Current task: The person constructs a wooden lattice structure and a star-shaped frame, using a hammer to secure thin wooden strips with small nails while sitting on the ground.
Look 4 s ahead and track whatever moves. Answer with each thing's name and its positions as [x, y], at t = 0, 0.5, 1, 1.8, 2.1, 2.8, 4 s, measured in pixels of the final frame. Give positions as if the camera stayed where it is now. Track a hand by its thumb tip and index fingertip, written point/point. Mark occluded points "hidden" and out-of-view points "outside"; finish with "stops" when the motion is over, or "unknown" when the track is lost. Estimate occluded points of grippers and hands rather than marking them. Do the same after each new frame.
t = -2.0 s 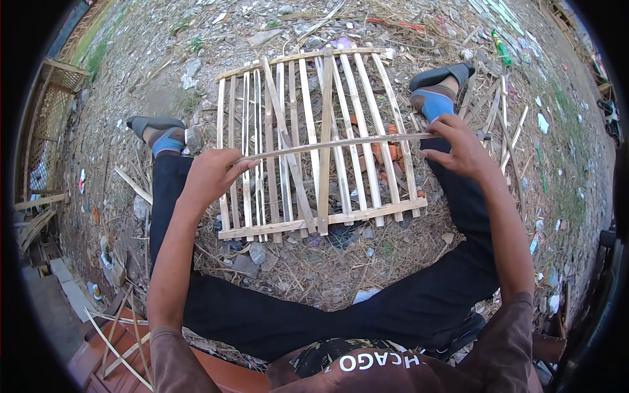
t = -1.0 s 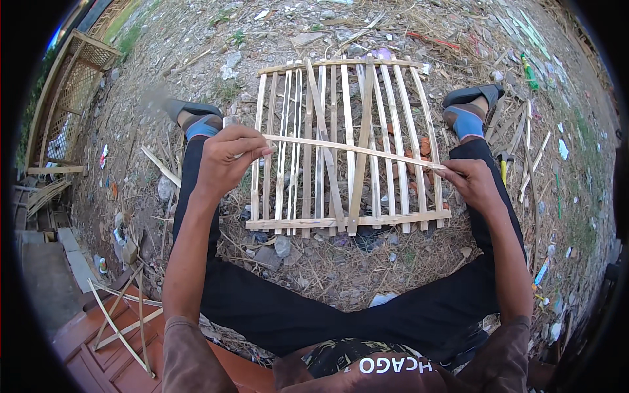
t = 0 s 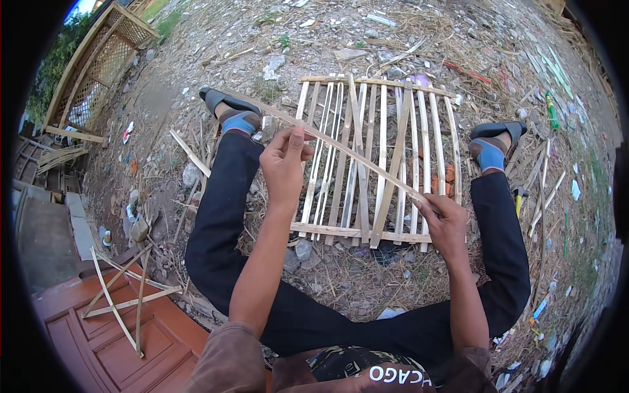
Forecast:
thin wooden strip: [322, 138] [340, 134] [342, 127] [334, 115] [335, 123] [309, 145] [309, 141]
left hand: [296, 128]/[308, 133] [308, 139]/[317, 145] [296, 158]/[306, 155] [304, 165]/[313, 178] [247, 150]/[240, 149] [309, 139]/[316, 157] [331, 159]/[335, 177]
right hand: [420, 205]/[424, 198] [417, 204]/[422, 197] [411, 204]/[416, 198] [395, 201]/[401, 197] [402, 205]/[407, 200] [384, 217]/[389, 210] [373, 214]/[379, 207]

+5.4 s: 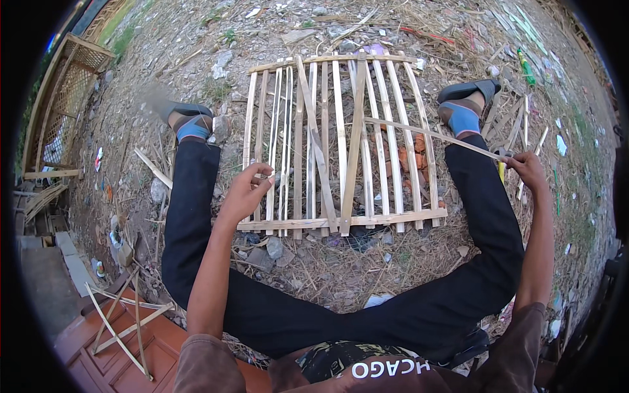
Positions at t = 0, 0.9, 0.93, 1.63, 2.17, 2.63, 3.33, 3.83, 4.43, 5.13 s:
thin wooden strip: [444, 138] [418, 121] [418, 121] [416, 127] [397, 128] [387, 130] [381, 132] [374, 139] [374, 141] [372, 149]
slatted wooden lattice panel: [339, 142] [339, 142] [339, 142] [342, 143] [331, 149] [333, 152] [328, 151] [323, 153] [322, 155] [318, 159]
left hand: [271, 180]/[269, 171] [306, 144]/[300, 129] [308, 142]/[301, 128] [317, 152]/[300, 129] [300, 147]/[283, 126] [303, 152]/[287, 133] [298, 160]/[281, 145] [283, 160]/[274, 150] [275, 157]/[268, 145] [273, 160]/[264, 142]
right hand: [505, 158]/[512, 169] [469, 132]/[478, 123] [468, 131]/[477, 121] [460, 131]/[471, 122] [448, 140]/[461, 133] [437, 139]/[447, 134] [430, 138]/[444, 133] [422, 144]/[432, 138] [426, 149]/[432, 140] [423, 156]/[427, 151]

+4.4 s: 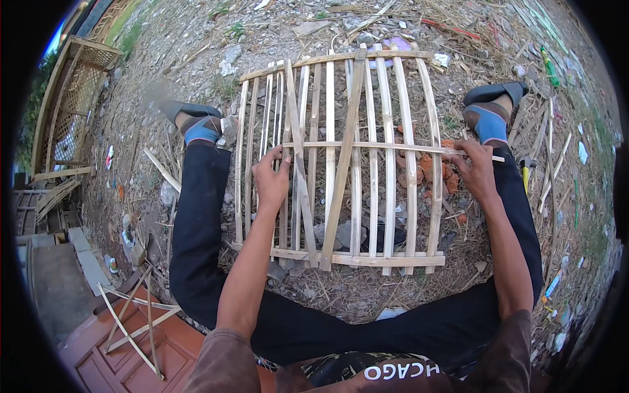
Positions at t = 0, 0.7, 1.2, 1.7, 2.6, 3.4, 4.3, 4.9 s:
thin wooden strip: [393, 146] [392, 154] [387, 153] [394, 154] [377, 155] [353, 148] [333, 146] [341, 146]
left hand: [287, 161]/[280, 148] [285, 164]/[275, 145] [285, 166]/[273, 143] [286, 167]/[274, 145] [276, 159]/[259, 140] [261, 159]/[236, 145] [234, 158]/[231, 155] [243, 154]/[232, 151]
right hand: [449, 157]/[456, 148] [446, 165]/[450, 159] [440, 165]/[445, 156] [445, 165]/[452, 155] [453, 161]/[455, 164] [453, 141]/[459, 140] [439, 156]/[442, 147] [435, 155]/[440, 151]

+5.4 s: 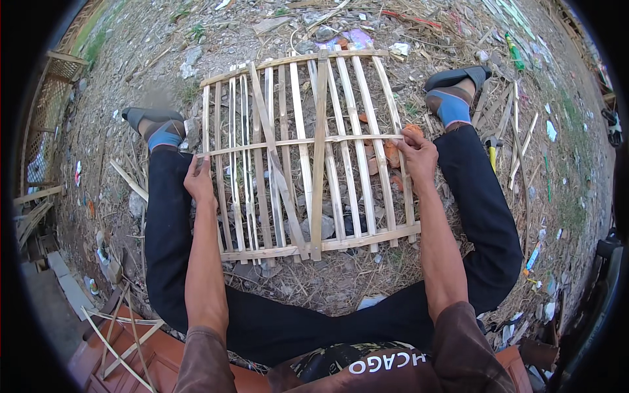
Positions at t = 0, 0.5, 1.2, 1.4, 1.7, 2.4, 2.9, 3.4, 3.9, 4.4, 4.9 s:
thin wooden strip: [303, 141] [304, 140] [308, 139] [306, 141] [308, 143] [323, 154] [326, 157] [325, 161] [332, 155] [327, 154] [326, 156]
slatted wooden lattice panel: [307, 153] [307, 154] [309, 147] [308, 147] [310, 149] [320, 157] [322, 160] [323, 166] [333, 170] [327, 167] [327, 168]
left hand: [207, 157]/[196, 155] [209, 159]/[198, 156] [197, 159]/[195, 157] [190, 160]/[193, 157] [190, 164]/[198, 163] [190, 167]/[225, 152] [191, 174]/[234, 158] [188, 173]/[230, 152] [198, 161]/[232, 150] [216, 160]/[229, 172] [219, 163]/[220, 165]
right hand: [396, 141]/[403, 133] [399, 139]/[406, 129] [416, 132]/[417, 129] [423, 129]/[413, 132] [430, 127]/[419, 128] [457, 141]/[449, 141] [460, 143]/[451, 142] [462, 148]/[452, 147] [445, 149]/[436, 150] [425, 147]/[416, 154] [429, 147]/[429, 155]

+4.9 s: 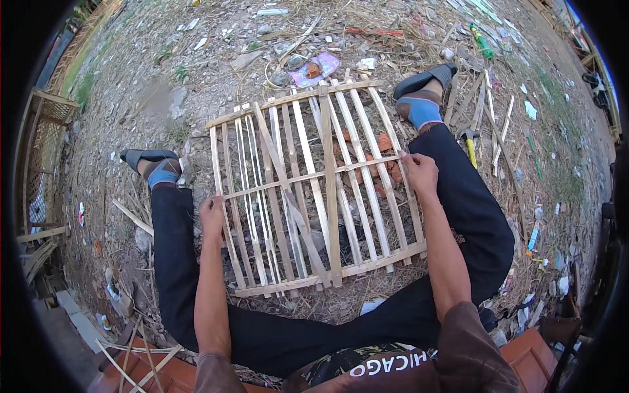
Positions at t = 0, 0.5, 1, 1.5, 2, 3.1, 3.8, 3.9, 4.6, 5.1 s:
left hand: [217, 193]/[218, 196] [238, 206]/[217, 192] [235, 208]/[223, 193] [234, 203]/[226, 193] [232, 197]/[228, 192] [235, 191]/[232, 191] [241, 208]/[221, 192] stops
right hand: [406, 152]/[409, 160] [401, 169]/[408, 149] stops

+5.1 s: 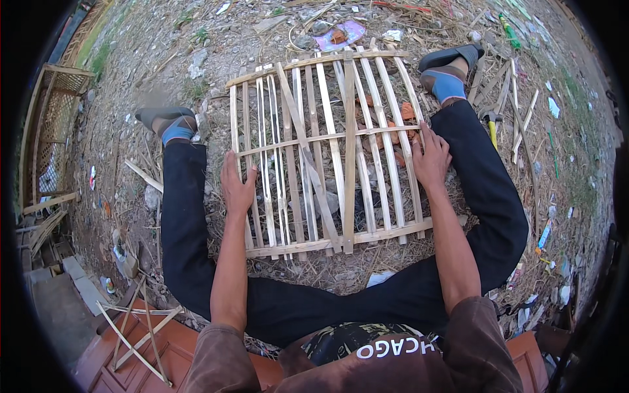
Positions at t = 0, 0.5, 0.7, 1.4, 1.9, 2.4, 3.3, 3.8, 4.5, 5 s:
thin wooden strip: [328, 137] [328, 138] [329, 141] [334, 164] [339, 186] [339, 194] [339, 200] [338, 200] [336, 198] [333, 193]
left hand: [252, 169]/[230, 152] [251, 169]/[232, 155] [250, 168]/[232, 158] [252, 187]/[236, 174] [252, 216]/[237, 196] [253, 224]/[238, 202] [211, 191]/[207, 182] [245, 208]/[244, 223] [239, 207]/[235, 220] [230, 201]/[229, 215]
right hand: [417, 145]/[424, 125] [418, 144]/[423, 127] [419, 144]/[424, 128] [427, 170]/[433, 148] [433, 203]/[436, 173] [433, 207]/[439, 176] [447, 169]/[446, 161] [428, 173]/[440, 183] [428, 172]/[432, 186] [431, 168]/[430, 181]

